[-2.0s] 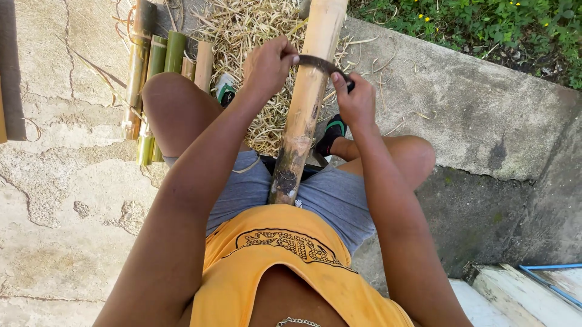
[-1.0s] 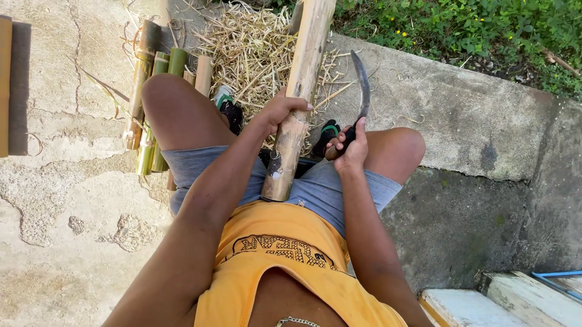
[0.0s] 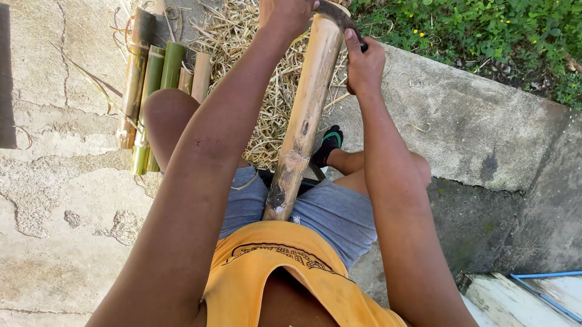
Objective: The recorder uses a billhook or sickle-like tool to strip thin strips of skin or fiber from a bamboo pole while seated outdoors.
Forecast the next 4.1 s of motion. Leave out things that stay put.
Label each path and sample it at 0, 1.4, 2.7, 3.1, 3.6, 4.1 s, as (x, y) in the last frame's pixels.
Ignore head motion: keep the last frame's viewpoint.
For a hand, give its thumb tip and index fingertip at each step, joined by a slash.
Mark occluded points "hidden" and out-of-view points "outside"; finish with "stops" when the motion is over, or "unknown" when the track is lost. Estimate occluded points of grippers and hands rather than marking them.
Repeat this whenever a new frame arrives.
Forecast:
curved sickle with black handle: (341, 17) (339, 17) (315, 147) (319, 123) (336, 40) (322, 107)
left hand: (318, 3)/(312, 3) outside/(310, 2) (290, 133)/(286, 133) (287, 113)/(284, 113) (307, 28)/(301, 33) (295, 96)/(291, 97)
right hand: (348, 32)/(350, 54) (346, 26)/(351, 49) (321, 152)/(329, 162) (328, 129)/(339, 143) (337, 52)/(348, 73) (327, 118)/(339, 132)

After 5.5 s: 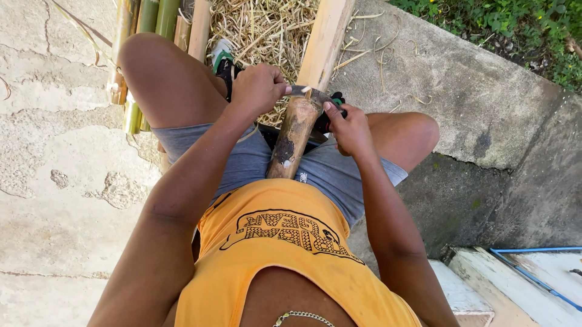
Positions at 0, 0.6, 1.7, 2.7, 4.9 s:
curved sickle with black handle: (319, 96) outside (319, 86) (372, 87) outside
long partly peeled bamboo pole: (309, 86) (309, 86) (309, 86) (305, 84) (316, 67)
left hand: (289, 89)/(281, 89) outside (293, 66)/(288, 66) (310, 96)/(282, 67) outside
right hand: (327, 102)/(331, 122) outside/(362, 24) (326, 88)/(331, 105) (371, 108)/(357, 123) outside/(364, 19)

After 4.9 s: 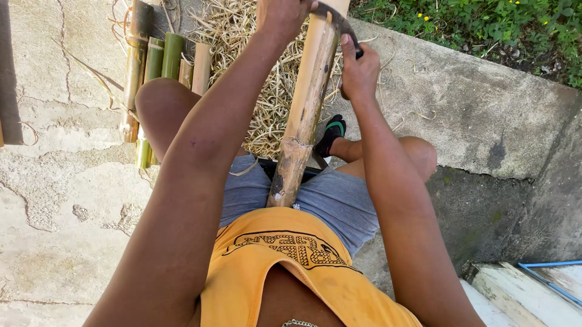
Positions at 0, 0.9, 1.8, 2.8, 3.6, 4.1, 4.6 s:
curved sickle with black handle: (339, 21) (346, 2) (314, 139) (345, 5) (326, 117) (342, 47) (329, 100)
left hand: outside/(308, 1) outside (292, 132)/(283, 131) outside/(308, 3) (300, 107)/(293, 107) (313, 38)/(304, 38) (300, 91)/(292, 94)
right hand: (346, 36)/(346, 61) (349, 11)/(354, 35) (323, 148)/(326, 162) (352, 17)/(362, 42) (333, 127)/(342, 138) (349, 59)/(360, 79) (334, 111)/(349, 124)

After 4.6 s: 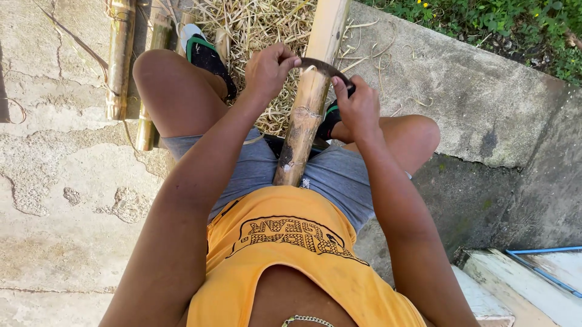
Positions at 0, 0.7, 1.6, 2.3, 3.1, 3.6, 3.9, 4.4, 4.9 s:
curved sickle with black handle: (328, 69) (329, 54) (333, 21) (326, 76) (342, 14) outside outside outside (348, 21)
left hand: (298, 60)/(290, 64) (302, 45)/(294, 48) (301, 16)/(295, 23) (296, 73)/(288, 75) outside/(310, 1) outside unknown
right hand: (333, 80)/(348, 94) (337, 62)/(341, 78) (339, 28)/(354, 47) (331, 88)/(340, 108) (349, 23)/(350, 46) outside outside outside/(353, 4) (351, 31)/(347, 54)

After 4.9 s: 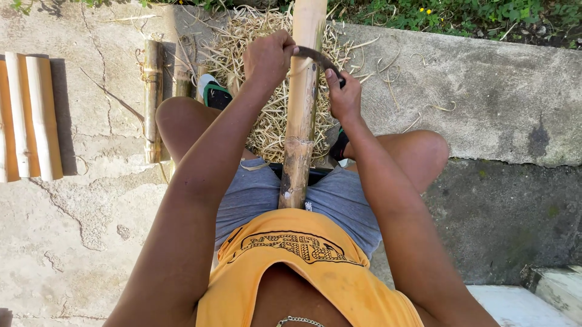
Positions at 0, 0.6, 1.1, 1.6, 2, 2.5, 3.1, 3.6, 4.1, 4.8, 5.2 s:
curved sickle with black handle: (322, 60) (317, 112) (317, 20) (316, 95) (312, 132) (334, 28) (315, 131) (315, 105) (313, 149) (372, 92) (347, 86)
long partly peeled bamboo pole: (302, 102) (302, 102) (302, 102) (302, 102) (302, 102) (302, 102) (302, 102) (302, 102) (302, 102) (312, 103) (316, 96)
left hand: (296, 46)/(290, 49) (286, 118)/(284, 119) (286, 11)/(279, 12) (287, 88)/(283, 90) (283, 135)/(278, 136) (281, 24)/(280, 28) (283, 126)/(282, 124) (285, 105)/(283, 105) (284, 150)/(279, 152) (323, 140)/(297, 113) (321, 143)/(299, 116)
right hand: (326, 69)/(332, 88) (325, 116)/(336, 126) (325, 28)/(336, 50) (323, 102)/(334, 116) (319, 134)/(329, 147) (324, 31)/(341, 51) (320, 137)/(335, 145) (322, 112)/(339, 126) (320, 152)/(330, 165) (381, 111)/(366, 127) (357, 99)/(352, 118)

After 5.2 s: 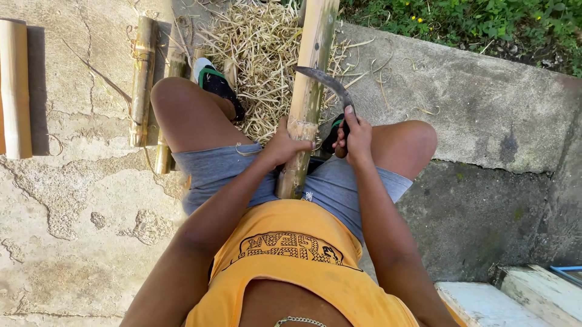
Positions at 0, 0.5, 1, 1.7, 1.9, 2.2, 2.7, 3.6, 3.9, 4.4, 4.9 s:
curved sickle with black handle: (342, 93) (324, 23) (324, 17) (309, 125) (305, 139) (315, 60) (323, 9) (303, 130) (309, 92) (304, 127) (306, 124)
left hand: (313, 146)/(291, 118) (297, 11)/(293, 10) (298, 5)/(293, 4) (281, 120)/(280, 117) (277, 136)/(272, 135) (286, 52)/(285, 56) (290, 3)/(288, 8) (276, 123)/(273, 123) (282, 88)/(278, 93) (277, 120)/(272, 121) (280, 115)/(275, 116)
right hand: (350, 107)/(343, 124) (332, 32)/(340, 55) (330, 26)/(342, 49) (315, 134)/(326, 142) (313, 144)/(324, 160) (326, 68)/(334, 87) (326, 17)/(344, 38) (310, 137)/(322, 143) (316, 100)/(330, 116) (309, 132)/(324, 138) (311, 133)/(319, 145)

